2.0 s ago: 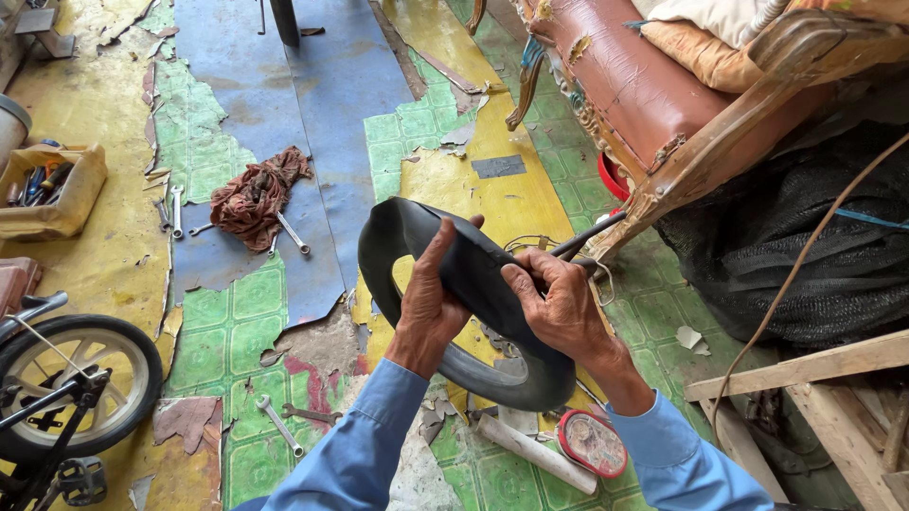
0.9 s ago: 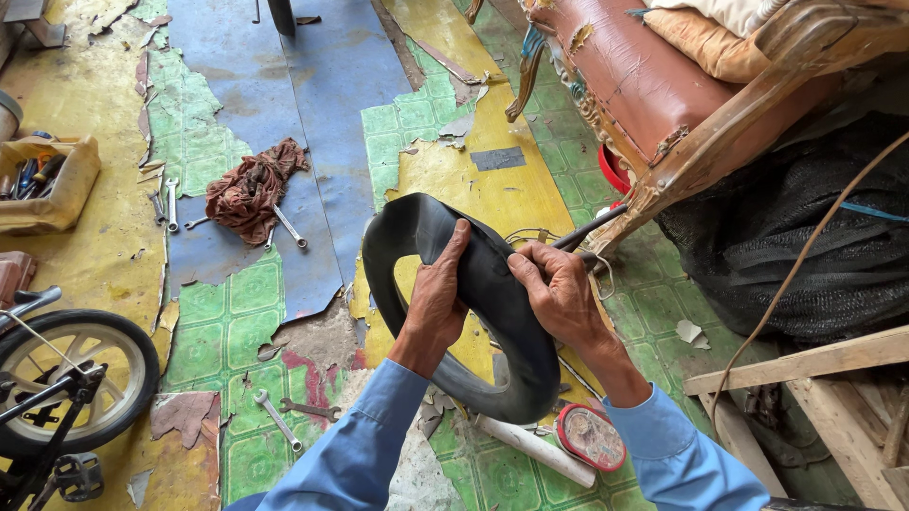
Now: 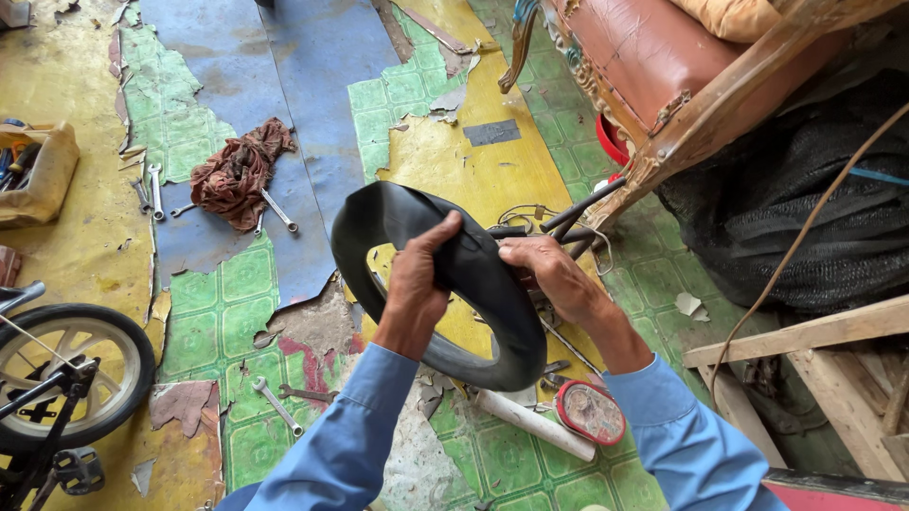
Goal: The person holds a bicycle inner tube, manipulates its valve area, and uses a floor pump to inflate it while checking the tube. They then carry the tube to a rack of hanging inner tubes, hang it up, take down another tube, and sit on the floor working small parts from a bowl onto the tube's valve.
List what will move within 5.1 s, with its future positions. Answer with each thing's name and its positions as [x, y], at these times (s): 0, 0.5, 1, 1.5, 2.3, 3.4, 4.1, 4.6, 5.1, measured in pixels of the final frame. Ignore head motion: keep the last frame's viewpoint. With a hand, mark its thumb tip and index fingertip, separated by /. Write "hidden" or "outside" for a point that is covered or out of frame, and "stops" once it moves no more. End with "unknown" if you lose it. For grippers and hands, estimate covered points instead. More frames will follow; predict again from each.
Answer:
black inner tube: [440, 281] [428, 277] [428, 273] [419, 283] [472, 302] [458, 312] [452, 305] [449, 304] [447, 301]
left hand: [452, 218]/[457, 218] [406, 201]/[410, 199] [426, 211]/[437, 209] [445, 210]/[435, 191] [490, 230]/[484, 217] [486, 225]/[477, 230] [484, 227]/[477, 212] [476, 223]/[470, 204] [466, 211]/[484, 222]
right hand: [514, 251]/[494, 256] [482, 267]/[481, 277] [477, 278]/[468, 264] [501, 240]/[490, 249] [490, 269]/[482, 297] [475, 278]/[468, 304] [481, 269]/[473, 297] [478, 264]/[473, 287] [481, 256]/[468, 266]

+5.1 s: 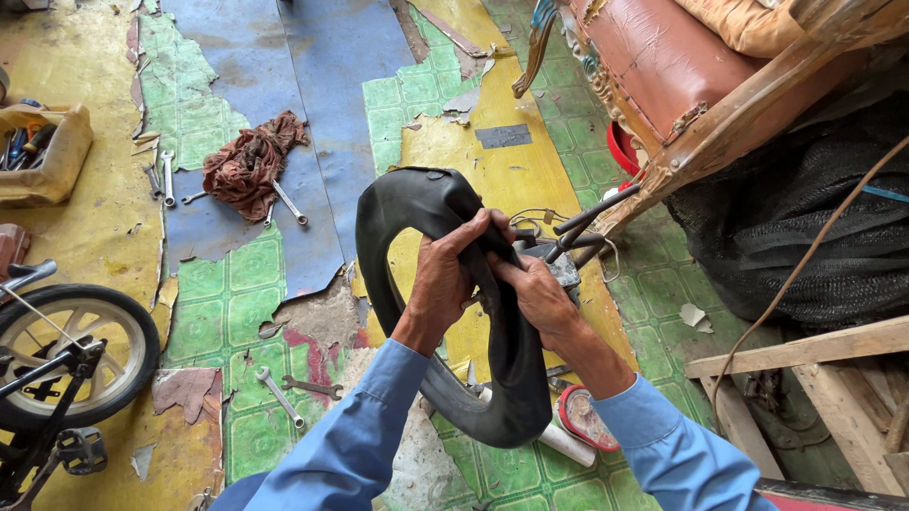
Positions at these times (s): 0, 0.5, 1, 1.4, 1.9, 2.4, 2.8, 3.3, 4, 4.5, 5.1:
black inner tube: [457, 298] [449, 289] [444, 264] [445, 285] [449, 280] [441, 281] [433, 278] [436, 280] stops
red oval lid: [585, 417] [585, 417] [585, 417] [585, 417] [585, 417] [585, 417] [583, 414] [607, 350] stops
left hand: [483, 209]/[499, 222] [468, 203]/[474, 201] [379, 184]/[416, 174] [392, 193]/[424, 210] [438, 211]/[451, 212] [433, 211]/[447, 212] [422, 213]/[435, 214] [427, 218]/[439, 219] [428, 218]/[442, 221] [426, 219]/[438, 223] [434, 223]/[445, 228]
right hand: [493, 256]/[479, 265] [500, 245]/[481, 254] [499, 255]/[490, 296] [467, 274]/[462, 282] [467, 274]/[475, 284] [523, 308]/[540, 331] [579, 457]/[583, 382] [593, 380]/[602, 315] [580, 430]/[584, 415] [542, 402]/[547, 391] [588, 408]/[592, 402]

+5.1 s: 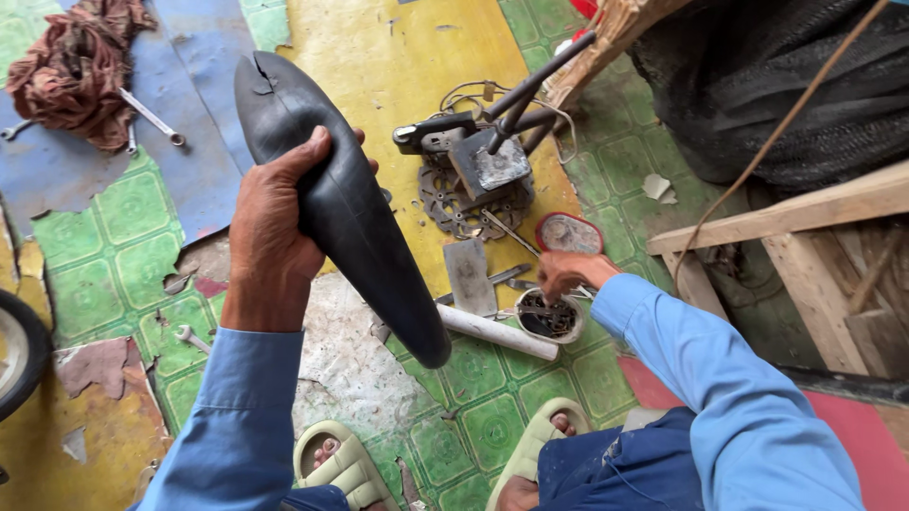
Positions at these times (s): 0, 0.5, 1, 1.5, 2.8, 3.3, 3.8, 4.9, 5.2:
black inner tube: [348, 206] [346, 207] [346, 205] [316, 242] [313, 236] [318, 238] [318, 241] [325, 244] [324, 250]
red oval lid: [570, 237] [570, 237] [570, 237] [560, 237] [557, 315] [555, 317] [563, 321] stops
thin hacksaw blade: [517, 238] [517, 238] [517, 238] [517, 238] [517, 238] [517, 238] [519, 241] [530, 287] [530, 287]
left hand: [317, 129]/[340, 132] [313, 128]/[336, 131] [315, 129]/[336, 132] [268, 173]/[296, 171] [294, 174]/[318, 171] [298, 176]/[319, 173] [292, 177]/[308, 174] [300, 179]/[318, 177] [300, 184]/[316, 182]
right hand: [551, 299]/[555, 292] [562, 293]/[560, 285] [567, 300]/[569, 298] [560, 270]/[562, 216] [573, 349]/[575, 279] [564, 344]/[562, 272] [549, 273]/[554, 259] [558, 146]/[574, 110] [540, 128]/[542, 114]

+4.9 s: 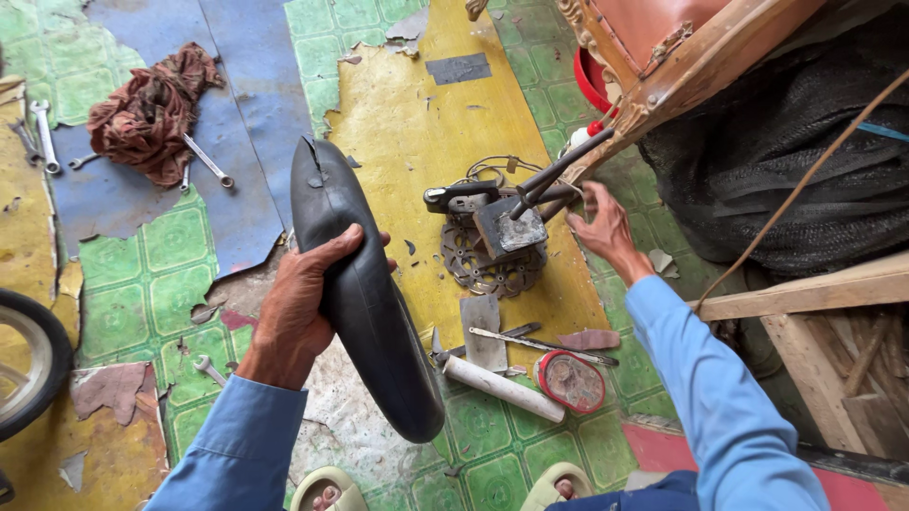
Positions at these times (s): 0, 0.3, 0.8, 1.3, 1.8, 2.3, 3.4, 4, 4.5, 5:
metal screw press with disc base: [511, 229] [510, 228] [514, 232] [528, 240] [586, 260] [640, 264] stops
black-handled iron with cord: [462, 197] [462, 197] [462, 197] [462, 197] [533, 230] [578, 245] [570, 252] [570, 252] [557, 244] [570, 236]
right hand: [570, 217]/[586, 186] [554, 199]/[557, 187] [563, 206]/[558, 197] [580, 220]/[575, 214] [648, 236]/[643, 231] [689, 233]/[690, 223] [705, 238]/[693, 241] [579, 262]/[557, 234] [567, 250]/[558, 234] [573, 243]/[564, 221]

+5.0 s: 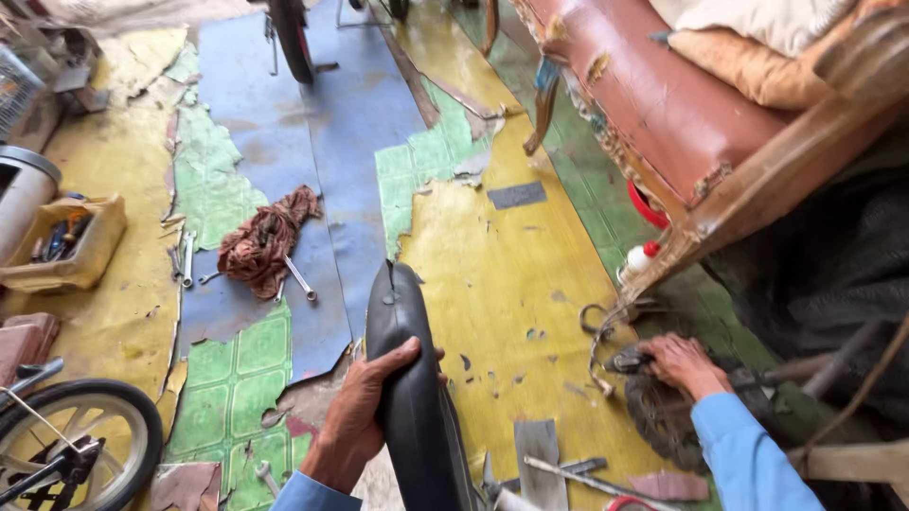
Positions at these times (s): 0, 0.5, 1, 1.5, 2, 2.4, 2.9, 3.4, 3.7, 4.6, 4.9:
black inner tube: [412, 390] [419, 394] [421, 386] [413, 387] [414, 397] [419, 409] [425, 395] [426, 396] [423, 395] [420, 396] [413, 397]
red oval lid: [632, 505] [632, 505] [632, 505] [632, 505] [632, 505] [632, 505] [632, 505] [632, 505] [632, 505] [632, 505] outside
black-handled iron with cord: [632, 361] [630, 362] [622, 355] [639, 369] [648, 373] stops
grey rectangular sheet: [540, 460] [540, 460] [540, 460] [540, 460] [540, 460] [540, 460] [540, 460] [540, 460] [577, 421] [694, 443] [694, 443]
thin hacksaw blade: [596, 484] [596, 484] [596, 484] [596, 484] [596, 484] [596, 484] [596, 484] [596, 484] [590, 483] [569, 481] [561, 480]
left hand: [411, 341]/[426, 347] [417, 348]/[427, 346] [417, 339]/[427, 338] [407, 337]/[420, 339] [409, 349]/[418, 347] [409, 349]/[420, 352] [423, 340]/[433, 340] [435, 344]/[444, 342] [425, 345]/[435, 344] stops
right hand: [643, 363]/[631, 338] [652, 372]/[638, 350] [652, 375]/[637, 353] [666, 392]/[652, 354] [621, 338]/[598, 310] [600, 349]/[592, 335] [615, 349]/[631, 318] [541, 435]/[558, 438] [598, 404]/[603, 413] [645, 478]/[658, 484] [624, 498]/[640, 500]

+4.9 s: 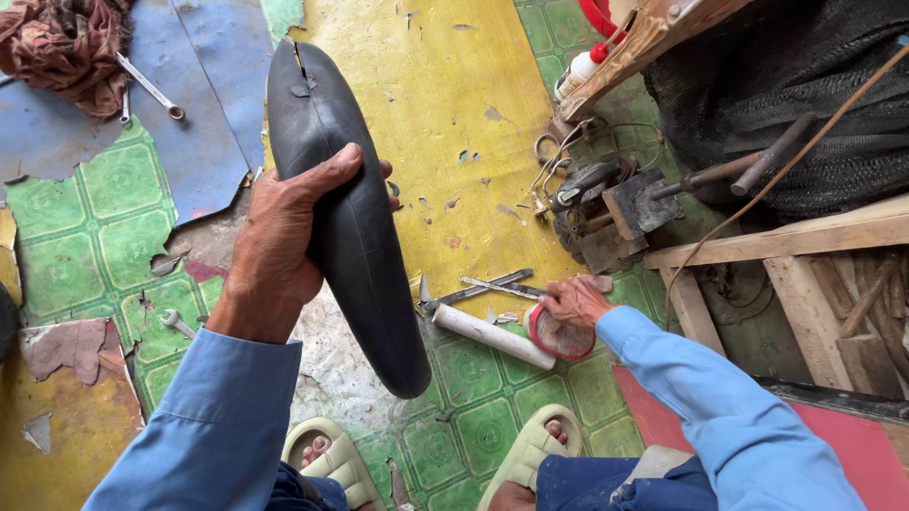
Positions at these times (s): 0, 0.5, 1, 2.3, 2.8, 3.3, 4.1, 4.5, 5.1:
red oval lid: [561, 331] [543, 362] stops
white plastic pipe: [494, 336] [494, 336] [494, 336] [494, 336] [494, 336] [494, 336] [569, 287] [613, 254] [624, 251]
thin hacksaw blade: [503, 288] [516, 309] stops
dark metal tire lever: [480, 288] [480, 288] [480, 288] [585, 282] [619, 259] hidden hidden hidden hidden
flat metal tire lever: [525, 291] [525, 291] [472, 273] [589, 275] [620, 256] hidden hidden hidden hidden
left hand: [351, 153]/[362, 153] [352, 157]/[361, 156] [365, 156]/[379, 161] [344, 155]/[351, 153] [344, 158]/[349, 157] [345, 153]/[354, 155] stops
right hand: [539, 301]/[551, 301] [556, 296]/[553, 288] [499, 281]/[486, 273] [577, 286]/[569, 301] [627, 233]/[621, 233] [526, 304]/[532, 298] [569, 266]/[570, 275] [617, 232]/[612, 250] [539, 322]/[543, 311]

